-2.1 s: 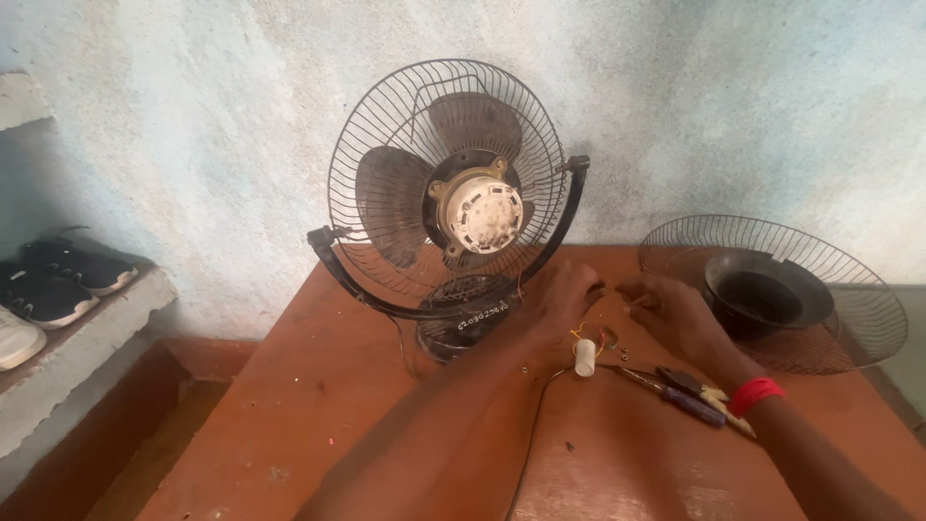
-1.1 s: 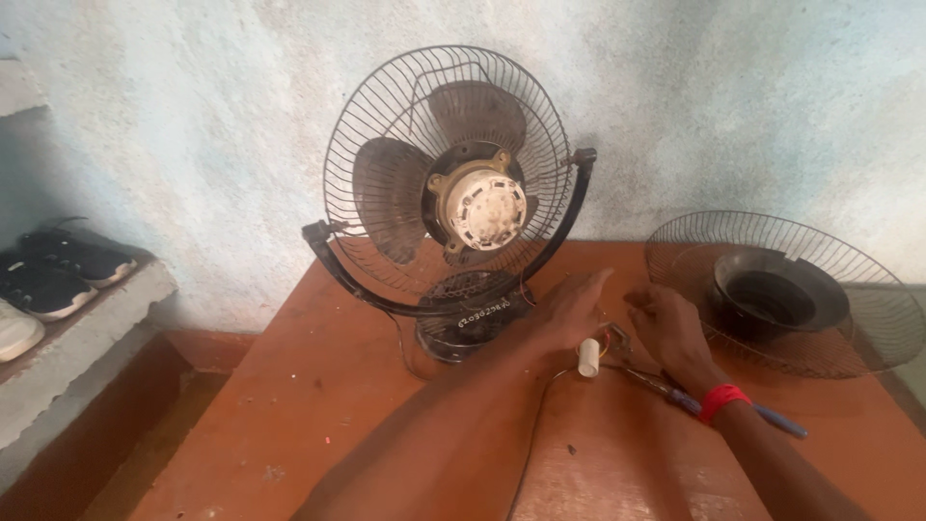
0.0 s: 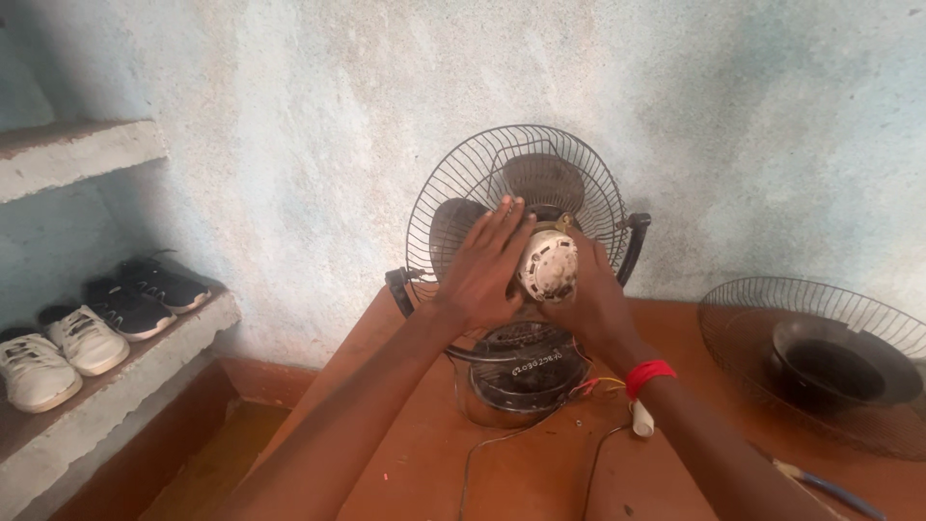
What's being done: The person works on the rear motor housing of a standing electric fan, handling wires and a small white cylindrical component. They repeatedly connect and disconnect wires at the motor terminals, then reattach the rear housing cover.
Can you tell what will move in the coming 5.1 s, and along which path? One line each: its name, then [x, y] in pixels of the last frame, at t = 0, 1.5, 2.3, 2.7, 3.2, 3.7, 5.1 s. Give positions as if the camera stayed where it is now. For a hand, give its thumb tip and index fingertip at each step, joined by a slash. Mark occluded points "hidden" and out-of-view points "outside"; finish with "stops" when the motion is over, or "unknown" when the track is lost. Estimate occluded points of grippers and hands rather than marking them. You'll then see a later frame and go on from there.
left hand: [512, 286]/[527, 213] [519, 310]/[542, 228] [531, 308]/[547, 228] stops
right hand: [537, 310]/[569, 226] [521, 305]/[558, 234] [571, 281]/[555, 230] [560, 260]/[558, 236] [563, 253]/[564, 241] [564, 257]/[568, 245] [559, 252]/[580, 244]

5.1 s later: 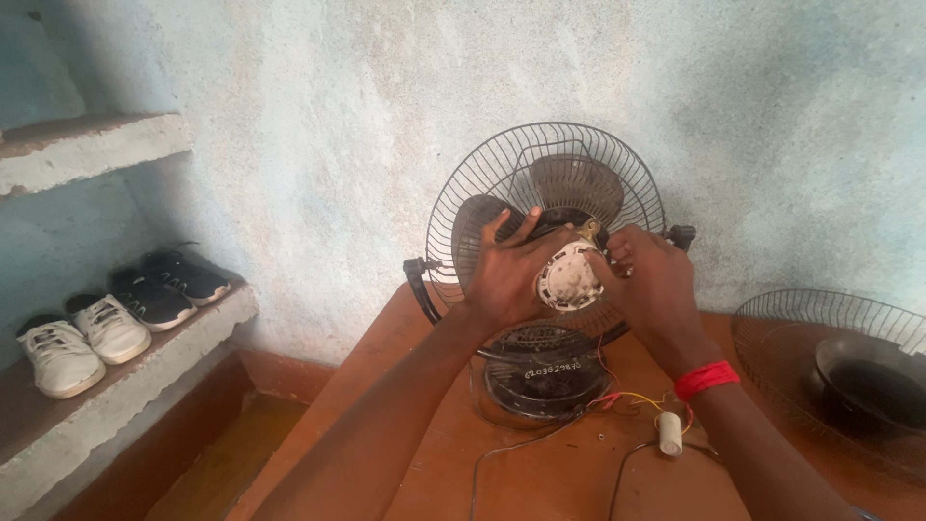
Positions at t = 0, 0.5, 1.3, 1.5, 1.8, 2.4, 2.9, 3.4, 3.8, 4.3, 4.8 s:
right hand: [591, 258]/[614, 250] [596, 260]/[606, 261] [549, 272]/[556, 258] [548, 270]/[557, 259] [547, 274]/[552, 261] [552, 279]/[558, 259] [559, 273]/[550, 258] [564, 269]/[552, 256] [565, 273]/[559, 253] [569, 276]/[554, 255] [571, 281]/[559, 255]

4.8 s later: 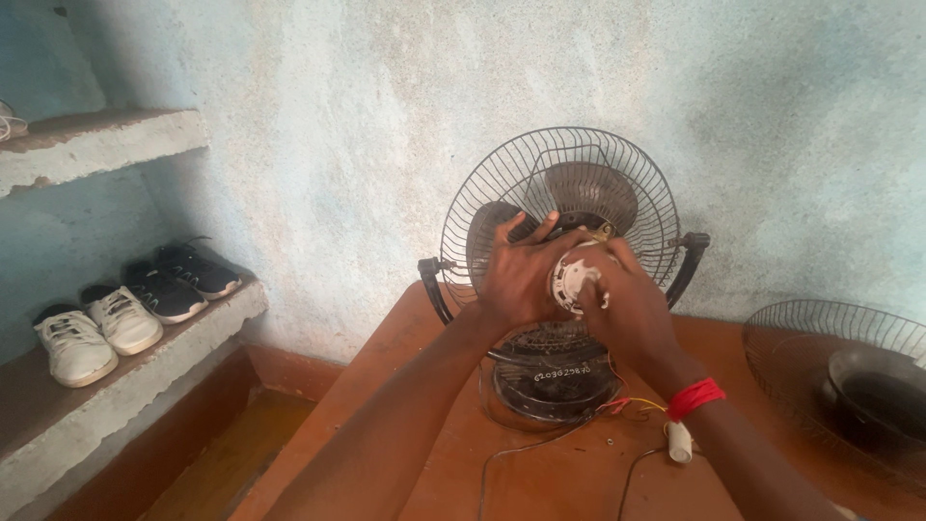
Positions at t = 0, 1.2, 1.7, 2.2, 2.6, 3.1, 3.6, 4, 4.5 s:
left hand: [578, 327]/[583, 235] [504, 302]/[489, 199] [508, 307]/[492, 198] [509, 298]/[496, 200] [560, 289]/[555, 266] [562, 276]/[561, 269] [559, 279]/[567, 255] [565, 278]/[557, 269] [555, 278]/[561, 271]
right hand: [586, 284]/[574, 258] [564, 326]/[591, 241] [576, 319]/[590, 244] stops

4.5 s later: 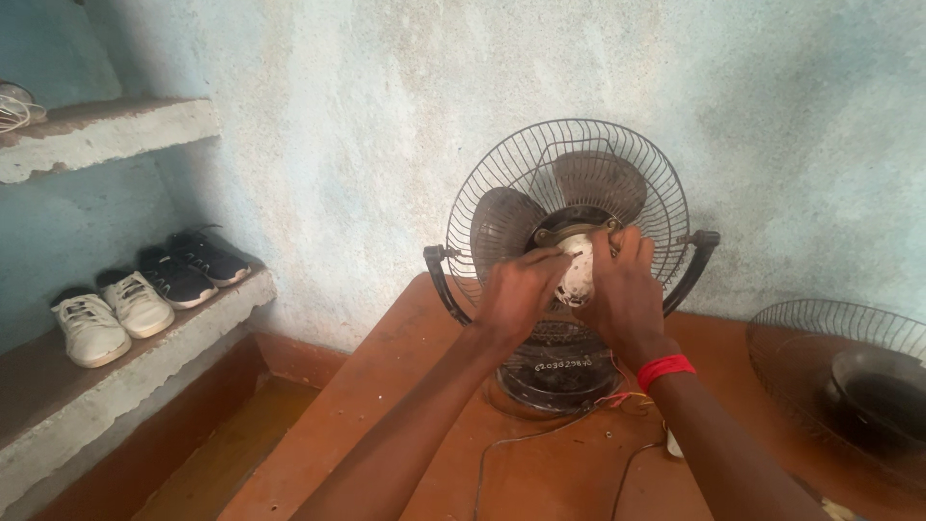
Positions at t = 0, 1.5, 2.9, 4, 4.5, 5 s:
left hand: [560, 268]/[567, 261] [561, 271]/[557, 256] [563, 270]/[562, 241] [564, 269]/[571, 250] [565, 270]/[567, 239] [565, 272]/[570, 239]

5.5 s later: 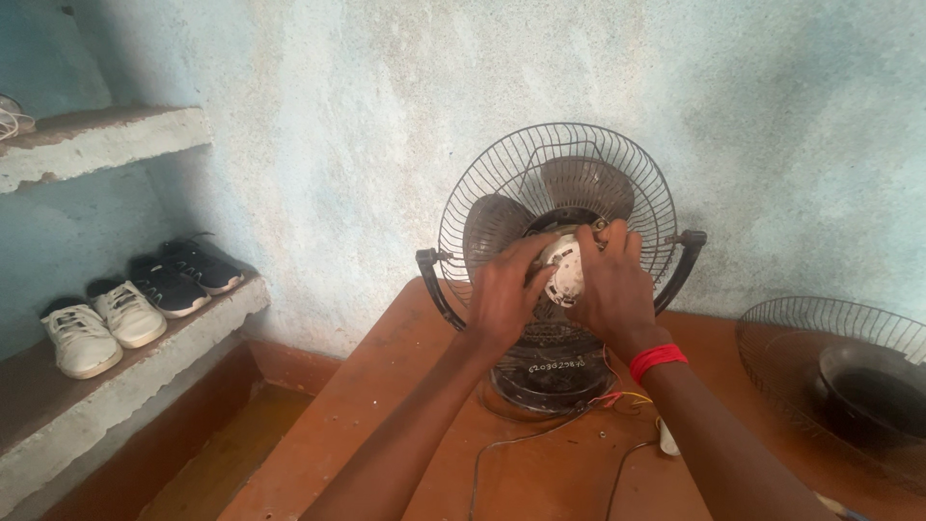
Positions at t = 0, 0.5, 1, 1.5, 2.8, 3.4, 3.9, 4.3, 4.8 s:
left hand: [552, 271]/[550, 241] [558, 267]/[556, 255] [554, 264]/[558, 250] [558, 266]/[547, 242] [552, 267]/[540, 253] [551, 264]/[543, 254] [555, 260]/[540, 257] [554, 267]/[552, 250] [561, 270]/[550, 241]

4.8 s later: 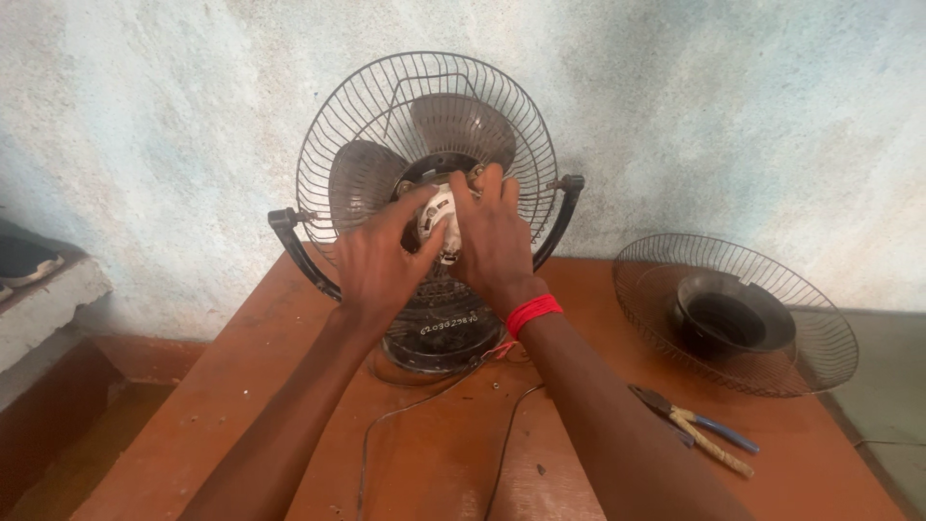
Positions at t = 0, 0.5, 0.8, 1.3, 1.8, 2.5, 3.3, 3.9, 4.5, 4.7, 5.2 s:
left hand: [442, 224]/[428, 193] [434, 215]/[424, 208] [438, 225]/[432, 200] [441, 214]/[424, 207] [438, 222]/[435, 205] [445, 219]/[427, 198] [438, 219]/[425, 209] [439, 217]/[424, 211] [441, 216]/[421, 214] [445, 208]/[420, 208] [444, 207]/[421, 219]

